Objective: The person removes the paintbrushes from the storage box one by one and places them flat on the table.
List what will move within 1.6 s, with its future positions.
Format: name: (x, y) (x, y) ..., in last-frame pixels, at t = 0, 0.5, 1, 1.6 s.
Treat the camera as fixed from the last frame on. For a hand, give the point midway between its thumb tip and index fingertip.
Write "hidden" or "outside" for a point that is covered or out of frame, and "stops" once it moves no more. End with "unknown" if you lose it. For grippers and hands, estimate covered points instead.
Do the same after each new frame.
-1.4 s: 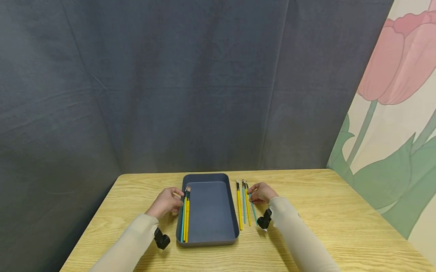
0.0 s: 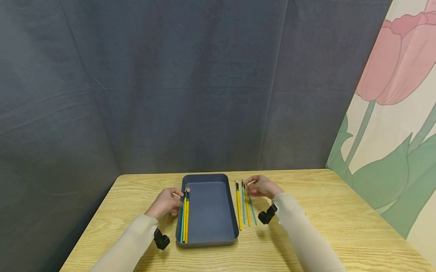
right hand: (250, 187) (230, 181) (209, 182) (197, 191)

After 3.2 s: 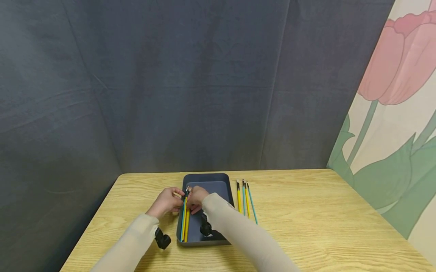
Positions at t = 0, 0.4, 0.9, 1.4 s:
right hand: (192, 207) (192, 206) (192, 206) (195, 198)

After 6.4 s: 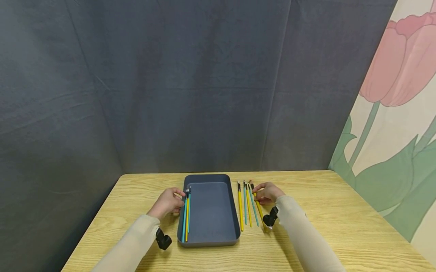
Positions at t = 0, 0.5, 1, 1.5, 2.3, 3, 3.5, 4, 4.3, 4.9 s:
right hand: (259, 196) (260, 193) (252, 182) (232, 182) (202, 186) (195, 196) (194, 199) (194, 202) stops

